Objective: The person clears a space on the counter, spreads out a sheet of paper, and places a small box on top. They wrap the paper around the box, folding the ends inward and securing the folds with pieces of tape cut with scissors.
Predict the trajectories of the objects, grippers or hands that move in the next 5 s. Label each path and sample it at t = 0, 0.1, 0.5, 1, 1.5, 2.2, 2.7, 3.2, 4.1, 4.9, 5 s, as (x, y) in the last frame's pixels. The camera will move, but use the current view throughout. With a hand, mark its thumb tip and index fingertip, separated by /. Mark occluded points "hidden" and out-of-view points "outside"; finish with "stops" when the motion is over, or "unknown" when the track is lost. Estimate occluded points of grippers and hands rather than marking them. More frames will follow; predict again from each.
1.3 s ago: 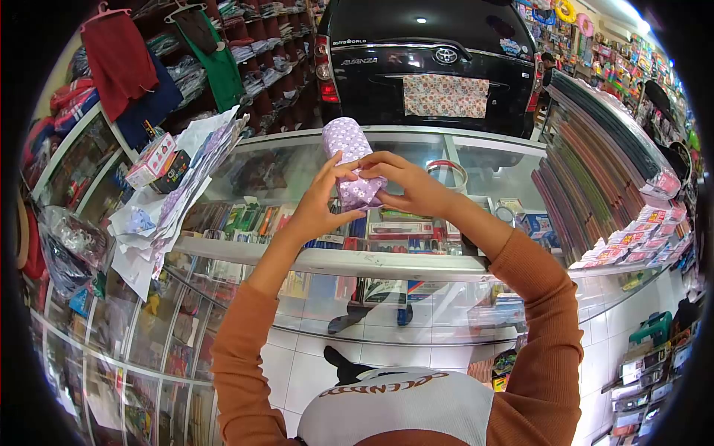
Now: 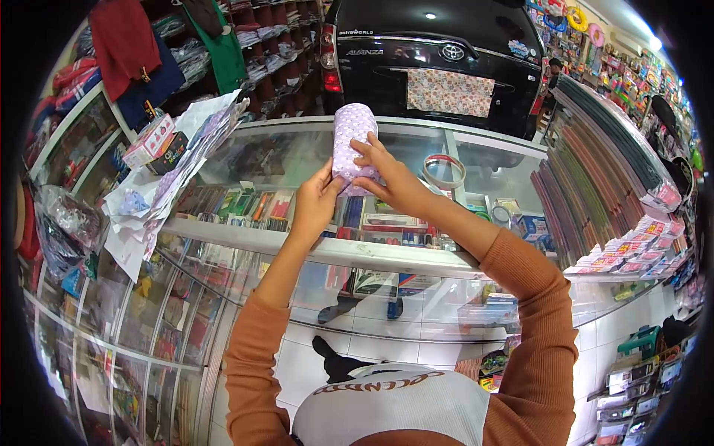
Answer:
left hand: (341, 177)/(334, 157) (339, 178)/(336, 164) (338, 181)/(332, 173) (329, 181)/(328, 163) (339, 180)/(329, 155) (345, 197)/(338, 158) (344, 183)/(346, 169) (344, 183)/(343, 174) (346, 194)/(348, 166) (354, 187)/(321, 147) (352, 195)/(328, 148)
right hand: (357, 184)/(355, 143) (358, 184)/(359, 138) (357, 184)/(362, 134) (358, 181)/(357, 139) (359, 181)/(362, 143) (351, 196)/(347, 167) (351, 195)/(366, 171) (356, 189)/(362, 173) (368, 192)/(361, 168) (360, 177)/(358, 154) (360, 185)/(356, 168)

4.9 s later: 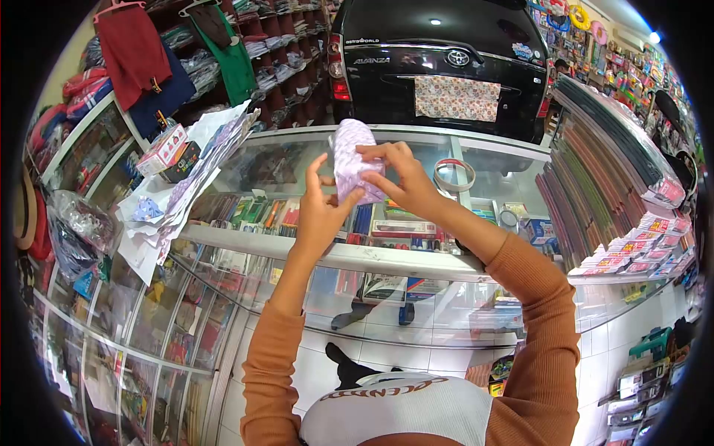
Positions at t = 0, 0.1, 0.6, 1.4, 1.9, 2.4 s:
box wrapped in purple patterned paper: (358, 162) (349, 164) (346, 163) (345, 165) (341, 169) (341, 169)
roll of clear tape: (453, 174) (453, 174) (453, 174) (459, 170) (392, 229) (325, 301)
left hand: (361, 194)/(328, 156) (359, 202)/(334, 157) (356, 200)/(333, 179) (355, 200)/(341, 182) (373, 275)/(358, 244) (350, 320)/(340, 304)
right hand: (365, 184)/(363, 163) (365, 192)/(361, 176) (359, 194)/(350, 171) (455, 180)/(449, 165) (426, 265)/(415, 256) (353, 281)/(345, 257)

